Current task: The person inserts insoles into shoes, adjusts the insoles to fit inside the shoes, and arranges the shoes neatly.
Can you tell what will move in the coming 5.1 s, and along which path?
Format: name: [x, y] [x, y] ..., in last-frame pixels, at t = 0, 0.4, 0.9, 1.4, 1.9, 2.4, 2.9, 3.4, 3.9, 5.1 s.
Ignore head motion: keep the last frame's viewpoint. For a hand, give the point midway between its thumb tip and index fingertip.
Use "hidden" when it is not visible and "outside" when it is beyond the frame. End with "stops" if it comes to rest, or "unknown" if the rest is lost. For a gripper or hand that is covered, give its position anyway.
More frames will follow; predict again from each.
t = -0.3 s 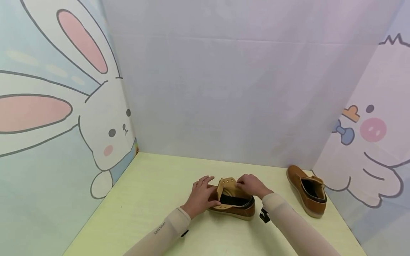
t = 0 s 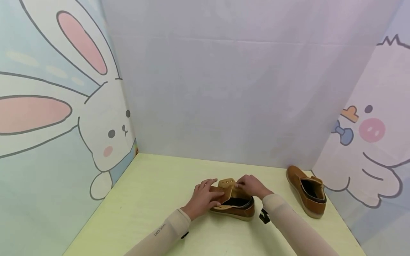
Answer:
brown leather shoe: [226, 200] [225, 200] [225, 201] [225, 201] [225, 200] [225, 200] [226, 200] [224, 200] [225, 201] [272, 181]
left hand: [223, 202] [224, 202] [223, 198] [225, 200] [224, 200] [224, 200] [215, 198] [203, 188] [195, 186] [196, 189]
right hand: [237, 190] [237, 191] [234, 189] [231, 199] [232, 202] [234, 196] [234, 205] [236, 205] [236, 205] [281, 187]

